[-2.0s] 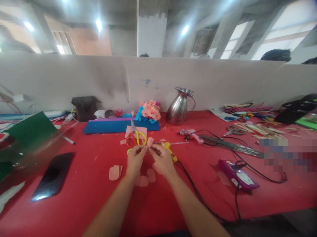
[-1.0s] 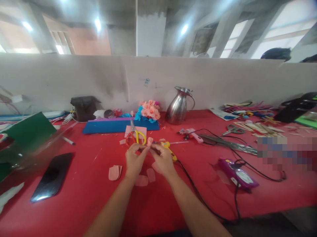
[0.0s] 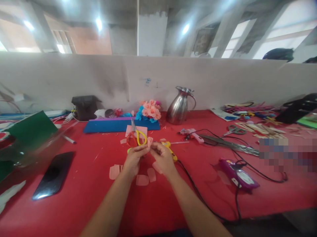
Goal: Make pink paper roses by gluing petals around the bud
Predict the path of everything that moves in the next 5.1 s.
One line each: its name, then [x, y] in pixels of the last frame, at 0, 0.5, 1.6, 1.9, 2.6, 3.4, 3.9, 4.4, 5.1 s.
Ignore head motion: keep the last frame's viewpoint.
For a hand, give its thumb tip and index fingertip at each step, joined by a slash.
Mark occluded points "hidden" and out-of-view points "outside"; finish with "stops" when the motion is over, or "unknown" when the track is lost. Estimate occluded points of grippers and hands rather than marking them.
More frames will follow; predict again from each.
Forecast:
left hand: [150, 149]/[149, 146] [148, 147]/[148, 146] [150, 147]/[150, 147] [149, 147]/[149, 147] [149, 147]/[148, 147] [149, 147]/[148, 147] [149, 147]/[149, 147] [148, 146]/[149, 146] [141, 143]/[141, 143]
right hand: [150, 149]/[148, 145] [154, 147]/[153, 142] [156, 147]/[155, 148] [155, 148]/[155, 150] [156, 146]/[155, 151] [156, 146]/[156, 149] [156, 145]/[155, 148] [155, 145]/[156, 151] [151, 149]/[151, 152]

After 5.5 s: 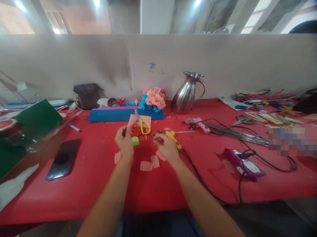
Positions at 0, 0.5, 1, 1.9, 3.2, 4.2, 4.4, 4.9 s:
pink paper rose bud on a stick: [132, 122] [153, 131] [142, 128] [141, 127] [148, 132] [154, 136] [156, 137] [158, 139]
left hand: [129, 127]/[129, 127] [145, 134]/[148, 133] [141, 130]/[142, 130] [139, 129]/[140, 130] [146, 137]/[147, 138] [154, 140]/[154, 145] [158, 145]/[157, 146] [158, 149]/[159, 145]
right hand: [156, 140]/[154, 140] [151, 149]/[147, 149] [147, 159]/[144, 161] [157, 161]/[156, 164] [165, 154]/[165, 158] [169, 152]/[165, 153] stops

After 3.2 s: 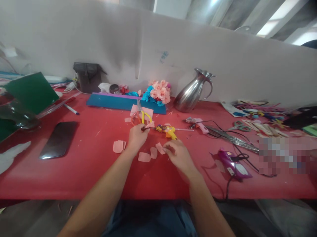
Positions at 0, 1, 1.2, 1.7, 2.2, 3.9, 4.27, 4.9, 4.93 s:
pink paper rose bud on a stick: [151, 124] [156, 129] [158, 130] [160, 132] [161, 134] [156, 128] [154, 126] stops
pink paper petal: [160, 149] [163, 144] [162, 146] [163, 145] [163, 145] [164, 132] [161, 133] stops
left hand: [148, 129]/[148, 130] [156, 133]/[155, 138] [160, 138]/[159, 139] [158, 142]/[160, 138] [158, 144]/[161, 139] [163, 135]/[161, 134] stops
right hand: [165, 148]/[165, 151] [170, 147]/[166, 147] [169, 147]/[165, 148] [170, 148]/[165, 149] [170, 149]/[165, 149] [163, 131]/[164, 134] stops

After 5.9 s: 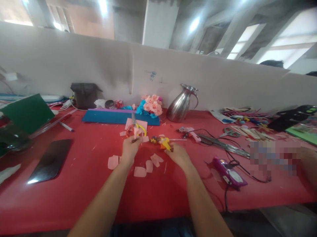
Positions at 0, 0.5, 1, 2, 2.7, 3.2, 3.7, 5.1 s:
pink paper rose bud on a stick: [137, 132] [142, 138] [142, 138] [143, 139] [143, 140] [143, 140] [142, 138] [144, 132]
pink paper petal: [145, 140] [144, 149] [143, 151] [144, 151] [143, 151] [144, 150] [143, 149] [154, 136]
yellow hot glue gun: [165, 144] [171, 140] [170, 144] [159, 149] [159, 147] [159, 146] [165, 141] hidden
left hand: [142, 138]/[143, 140] [141, 147]/[141, 147] [140, 148]/[141, 149] [141, 150]/[143, 149] [141, 150]/[142, 150] [144, 151]/[142, 149] [144, 147]/[142, 148] [147, 137]/[147, 139]
right hand: [167, 149]/[168, 147] [167, 147]/[167, 143] [165, 150]/[168, 149] [158, 154]/[159, 152] [158, 152]/[159, 152] [158, 151]/[158, 148] [162, 144]/[163, 148] [157, 133]/[155, 137]

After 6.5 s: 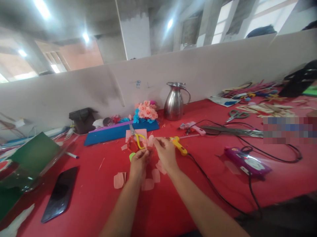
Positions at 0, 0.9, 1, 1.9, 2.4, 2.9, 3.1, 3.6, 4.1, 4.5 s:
right hand: [154, 139]/[152, 141] [150, 140]/[148, 143] [150, 140]/[148, 143] [149, 145]/[146, 144] [147, 148]/[144, 148] [145, 148]/[143, 149] [144, 149]/[143, 149] [146, 149]/[144, 148] stops

